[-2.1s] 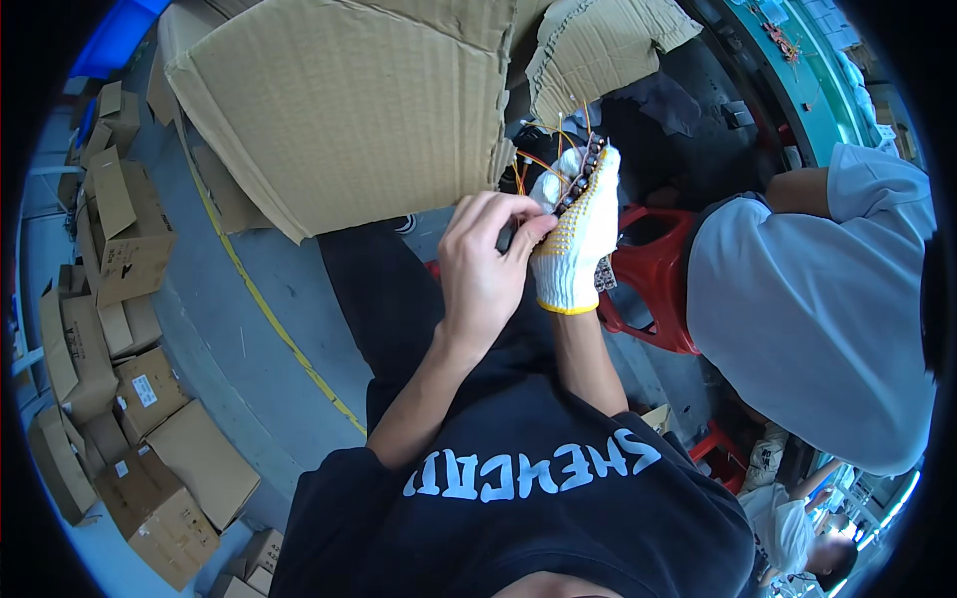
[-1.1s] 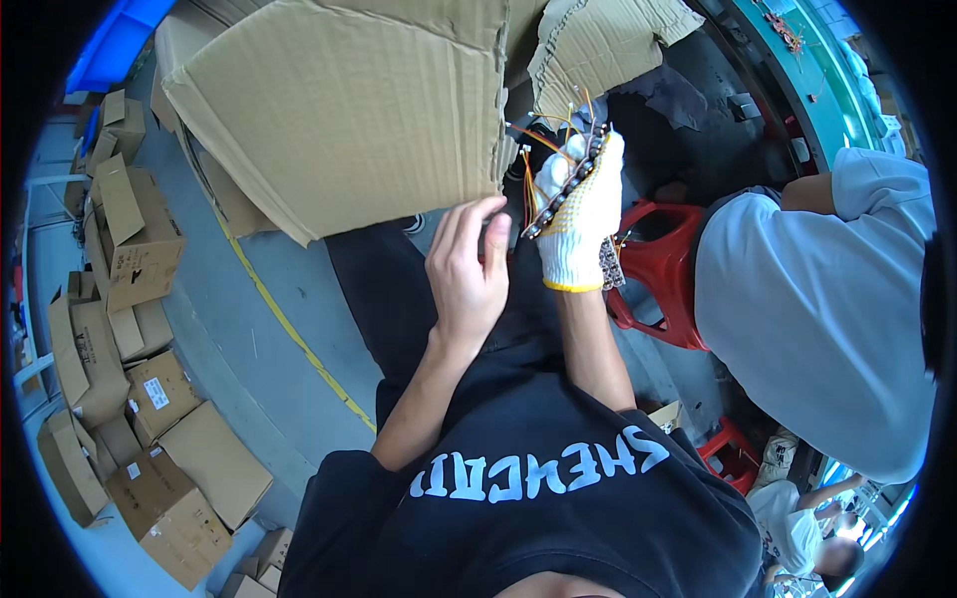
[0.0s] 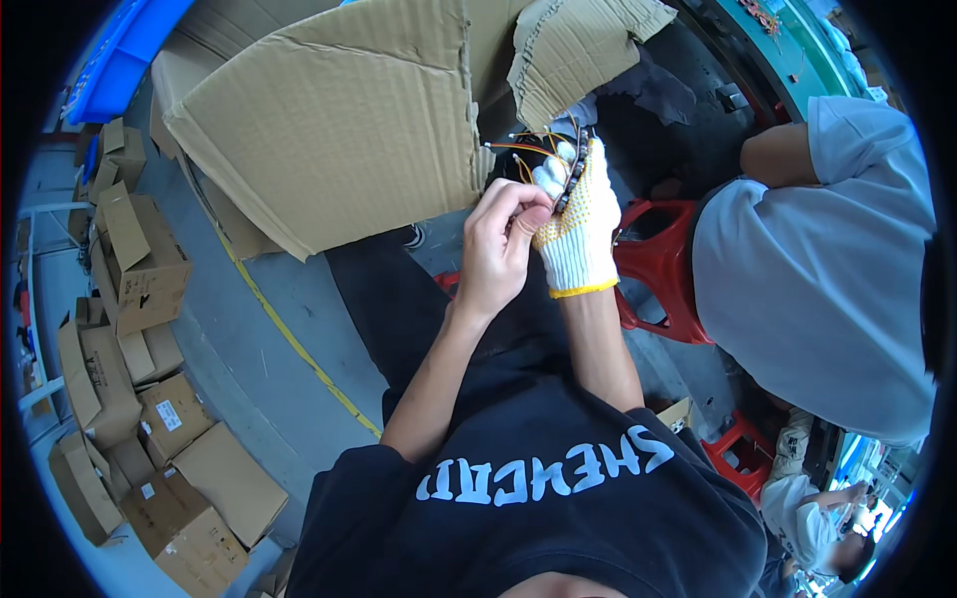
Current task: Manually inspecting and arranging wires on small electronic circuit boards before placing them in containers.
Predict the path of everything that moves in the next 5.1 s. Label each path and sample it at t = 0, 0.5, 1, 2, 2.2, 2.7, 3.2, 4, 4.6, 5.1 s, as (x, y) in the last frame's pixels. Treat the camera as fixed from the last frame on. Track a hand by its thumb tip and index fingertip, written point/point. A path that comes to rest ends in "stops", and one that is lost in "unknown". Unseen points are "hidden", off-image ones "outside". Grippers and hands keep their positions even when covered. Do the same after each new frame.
strip of round circuit boards with orange wires: (571, 176) (571, 176) (570, 175) (583, 188) (576, 180) (552, 205) (542, 200) hidden hidden hidden
brown panel of round circuit boards: (606, 267) (606, 267) (606, 267) (606, 267) (606, 267) (606, 267) (606, 267) (575, 223) (598, 183) (573, 221)
left hand: (550, 208)/(539, 200) (548, 198)/(542, 189) (551, 184)/(549, 188) (533, 170)/(555, 183) (552, 178)/(560, 184) (541, 192)/(551, 192) (520, 157)/(539, 164) unknown
right hand: (607, 144)/(571, 154) (606, 151)/(573, 159) (606, 172)/(579, 161) (614, 185)/(597, 166) (582, 207)/(580, 192) (587, 202)/(575, 194) (551, 228)/(580, 176) (560, 253)/(604, 208) (567, 214)/(643, 169) (581, 241)/(611, 182)

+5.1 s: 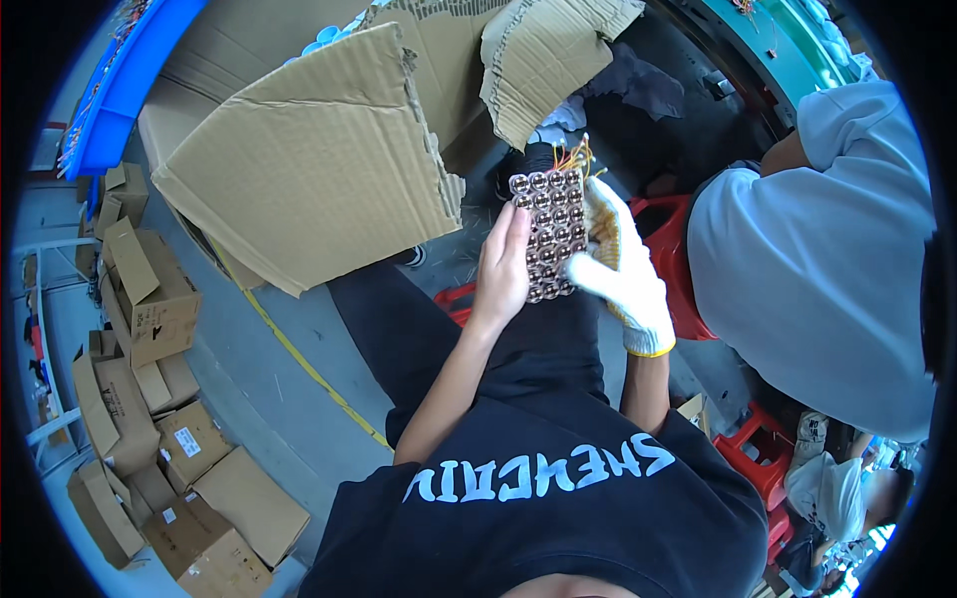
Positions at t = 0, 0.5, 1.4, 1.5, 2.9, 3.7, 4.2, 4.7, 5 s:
brown panel of round circuit boards: (549, 233) (552, 241) (574, 274) (570, 268) (554, 269) stops
strip of round circuit boards with orange wires: hidden hidden (555, 194) (569, 196) (601, 217) (569, 233) (605, 213) (587, 213) (572, 213)
left hand: (532, 211)/(550, 213) (521, 202)/(529, 215) (547, 162)/(546, 169) (539, 162)/(545, 171) (477, 200)/(488, 201) (477, 188)/(527, 195) (524, 196)/(530, 210) (527, 193)/(537, 209) (547, 213)/(553, 218)
right hand: (561, 252)/(590, 189) (551, 219)/(579, 195) (567, 251)/(580, 235) (562, 254)/(578, 234) (594, 203)/(592, 181) (538, 231)/(549, 194) (615, 187)/(601, 164) (607, 184)/(574, 177) (584, 194)/(566, 195)

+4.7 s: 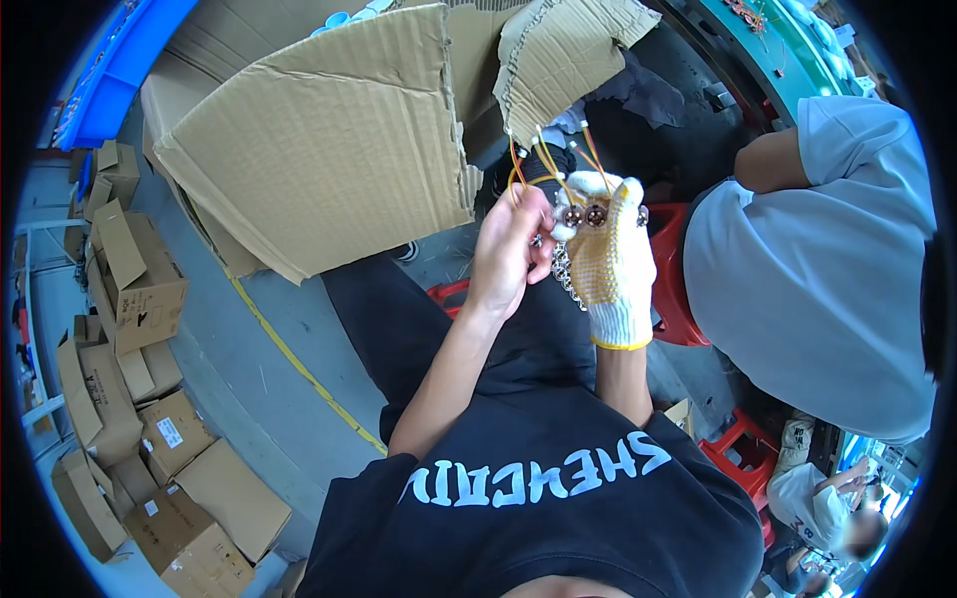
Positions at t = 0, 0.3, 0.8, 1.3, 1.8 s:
strip of round circuit boards with orange wires: (597, 215) (581, 214) (551, 208) (538, 213) (534, 222)
left hand: (539, 192)/(547, 209) (557, 213)/(562, 218) (546, 202)/(552, 212) (549, 204)/(552, 208) (510, 188)/(542, 191)
right hand: (618, 188)/(585, 178) (595, 197)/(576, 196) (590, 195)/(562, 198) (579, 219)/(575, 199) (543, 227)/(559, 191)

